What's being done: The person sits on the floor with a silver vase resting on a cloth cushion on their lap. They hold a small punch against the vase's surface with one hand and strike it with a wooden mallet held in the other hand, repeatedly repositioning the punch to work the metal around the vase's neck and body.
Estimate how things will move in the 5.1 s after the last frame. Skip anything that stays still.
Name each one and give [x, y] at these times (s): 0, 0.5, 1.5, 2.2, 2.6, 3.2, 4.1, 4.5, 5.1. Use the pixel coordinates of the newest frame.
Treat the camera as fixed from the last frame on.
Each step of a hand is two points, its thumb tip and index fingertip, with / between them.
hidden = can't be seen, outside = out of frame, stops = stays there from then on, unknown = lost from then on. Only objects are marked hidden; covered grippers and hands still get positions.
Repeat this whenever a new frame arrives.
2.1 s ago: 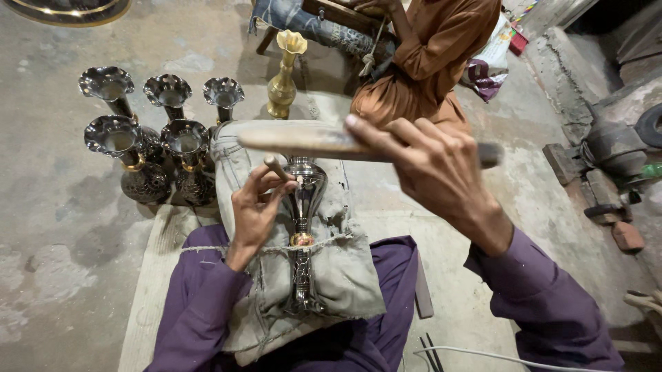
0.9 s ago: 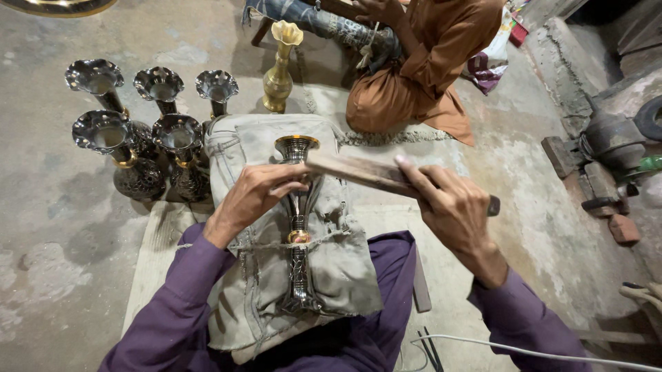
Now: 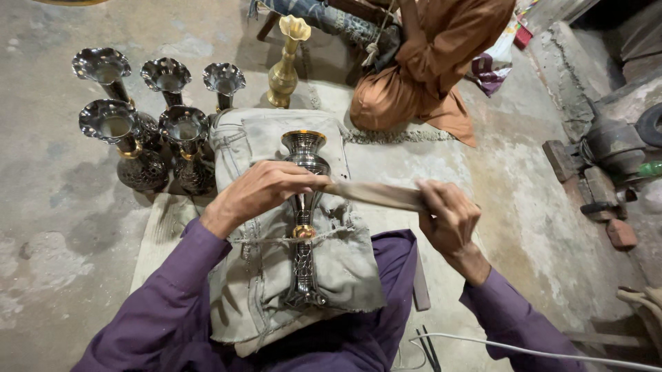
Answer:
wooden mallet stick: [398, 198] [409, 172] [371, 134] [327, 117] [342, 131] [391, 155] [393, 188] [451, 196] [396, 172]
small punch: [325, 187] [318, 179] [293, 169] [279, 165] [272, 167] [299, 165] [303, 182] [254, 152] [319, 154]
left hand: [309, 195]/[329, 180] [305, 190]/[317, 171] [293, 187]/[294, 164] [286, 179]/[281, 158] [284, 180]/[273, 159] [295, 183]/[297, 157] [302, 194]/[309, 176] [268, 174]/[256, 144] [313, 178]/[322, 146]
right hand: [423, 198]/[421, 180] [426, 179]/[421, 151] [407, 154]/[385, 114] [374, 127]/[332, 96] [371, 131]/[330, 103] [405, 162]/[376, 133] [413, 190]/[403, 166] [401, 223]/[418, 206] [387, 216]/[398, 191]

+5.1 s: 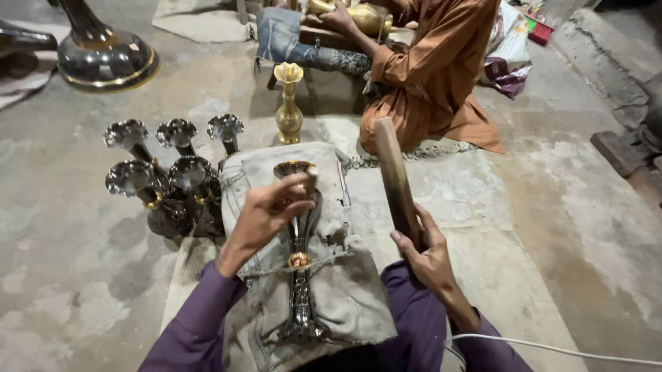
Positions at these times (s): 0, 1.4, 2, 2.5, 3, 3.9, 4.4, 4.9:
wooden mallet stick: [398, 191] [391, 180] [382, 176] [398, 207] [311, 335] [419, 246] [392, 189] [410, 209]
small punch: [309, 183] [311, 193] [297, 197] [319, 196] [259, 250] [261, 194] [315, 190] [326, 202]
left hand: [307, 207]/[310, 175] [307, 211]/[310, 185] [300, 212]/[294, 187] [308, 211]/[313, 188] [276, 260]/[261, 241] [271, 212]/[264, 188] [303, 206]/[313, 179] [308, 216]/[323, 192]
right hand: [395, 237]/[405, 210] [405, 203]/[403, 170] [407, 201]/[399, 164] [405, 223]/[402, 191] [342, 336]/[324, 313] [359, 279]/[368, 271] [401, 230]/[414, 192] [412, 230]/[417, 195]

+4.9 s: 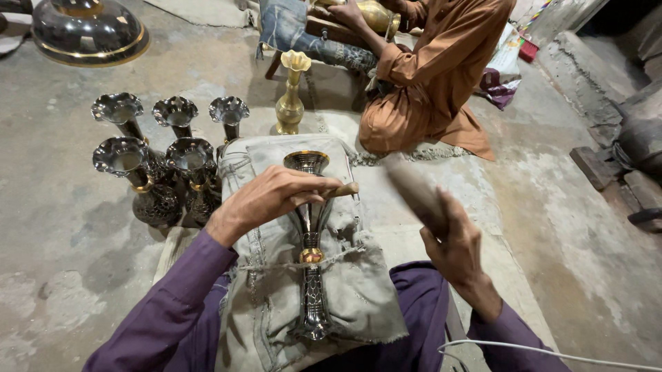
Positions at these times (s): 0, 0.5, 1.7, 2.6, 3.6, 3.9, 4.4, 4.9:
wooden mallet stick: [424, 204] [396, 201] [381, 142] [329, 134] [403, 146] [379, 130] [365, 135] [362, 144]
small punch: [340, 191] [338, 193] [299, 174] [276, 187] [274, 185] [277, 188] [278, 186] [282, 189]
left hand: [321, 206]/[338, 181] [324, 205]/[340, 184] [303, 193]/[300, 165] [294, 199]/[279, 183] [294, 194]/[273, 176] [295, 197]/[277, 182] stops
right hand: [424, 226]/[435, 189] [419, 222]/[427, 186] [409, 152]/[376, 118] [349, 134]/[307, 105] [410, 144]/[371, 124] [367, 132]/[331, 106] [347, 133]/[312, 112] [358, 141]/[321, 121]

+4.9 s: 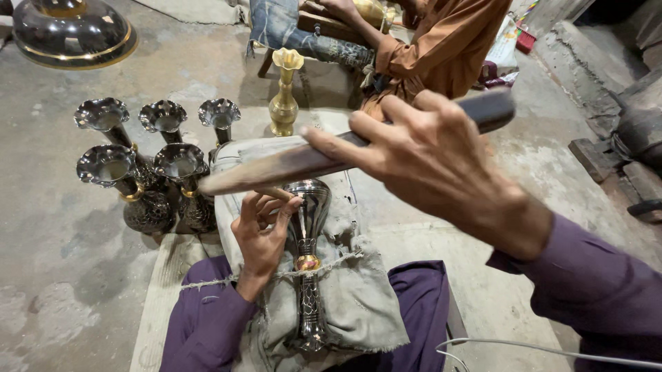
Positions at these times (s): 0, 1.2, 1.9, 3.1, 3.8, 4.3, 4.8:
wooden mallet stick: [357, 147] [385, 171] [386, 187] [319, 305] [373, 205] [394, 182] [391, 174]
small punch: [276, 193] [325, 188] [318, 190] [262, 216] [322, 192] [323, 196] [320, 197]
left hand: [295, 203]/[276, 186] [313, 206]/[320, 177] [311, 212]/[323, 187] [276, 230]/[264, 203] [311, 212]/[320, 181] stops
right hand: [353, 144]/[313, 124] [411, 186]/[404, 150] [407, 211]/[402, 177] [350, 328]/[341, 301] [385, 235]/[386, 197] [411, 216]/[414, 175] [410, 211]/[407, 170]

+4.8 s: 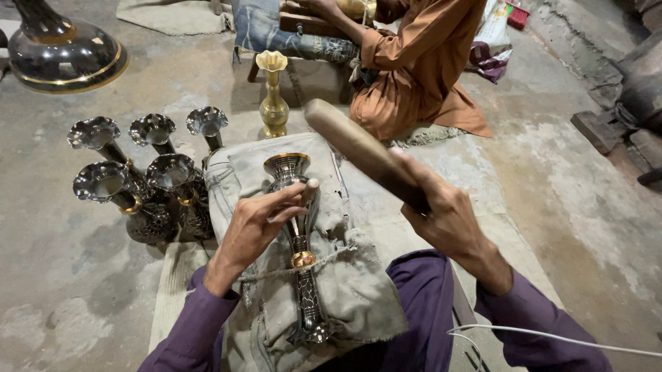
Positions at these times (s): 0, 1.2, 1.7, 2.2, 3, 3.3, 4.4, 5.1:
wooden mallet stick: [378, 163] [294, 149] [372, 159] [354, 166] [381, 147] [399, 188] [379, 199] [429, 246]
small punch: [308, 192] [272, 201] [279, 200] [280, 199] [314, 192] [332, 198] [330, 196] [339, 221]
left hand: [301, 210]/[304, 180] [285, 214]/[267, 191] [290, 211]/[274, 187] [289, 210]/[276, 189] [308, 210]/[313, 182] [317, 216]/[331, 188] [310, 214]/[326, 186] [308, 213]/[340, 209]
right hand: [400, 199]/[392, 157] [349, 153]/[310, 123] [388, 160]/[355, 138] [374, 157]/[341, 136] [399, 190]/[392, 151] [403, 221]/[403, 187] [394, 237]/[399, 201] [399, 237]/[408, 231]

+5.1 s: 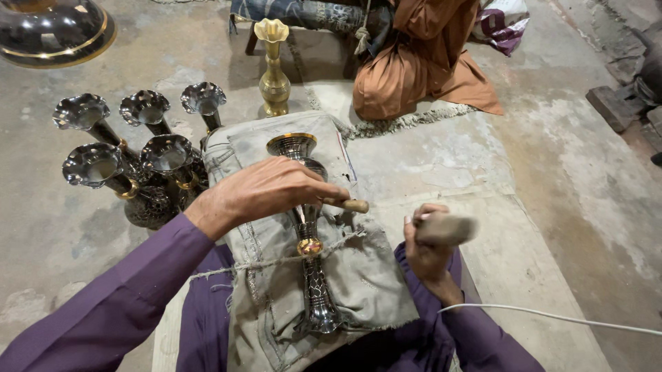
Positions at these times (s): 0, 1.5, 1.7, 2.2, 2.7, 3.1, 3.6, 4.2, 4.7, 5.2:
wooden mallet stick: [440, 228] [406, 178] [434, 135] [403, 155] [388, 137] [302, 127] [369, 116] [401, 178] [399, 189] [399, 213]
small punch: [346, 204] [322, 182] [304, 175] [300, 180] [278, 178] [265, 179] [299, 171] [319, 181] [322, 185] [332, 203]
left hand: [314, 195]/[348, 191] [305, 197]/[321, 177] [295, 194]/[301, 166] [293, 196]/[294, 171] [284, 192]/[278, 168] [282, 193]/[264, 173] [299, 191]/[298, 160] [309, 195]/[317, 173] [307, 201]/[322, 174] [304, 208]/[325, 192]
right hand: [408, 219]/[418, 213] [435, 182]/[433, 160] [429, 168]/[443, 132] [424, 158]/[405, 126] [397, 129]/[357, 107] [361, 127]/[318, 106] [408, 142]/[375, 90] [430, 188]/[426, 159] [425, 206]/[422, 179] [417, 219]/[424, 204]

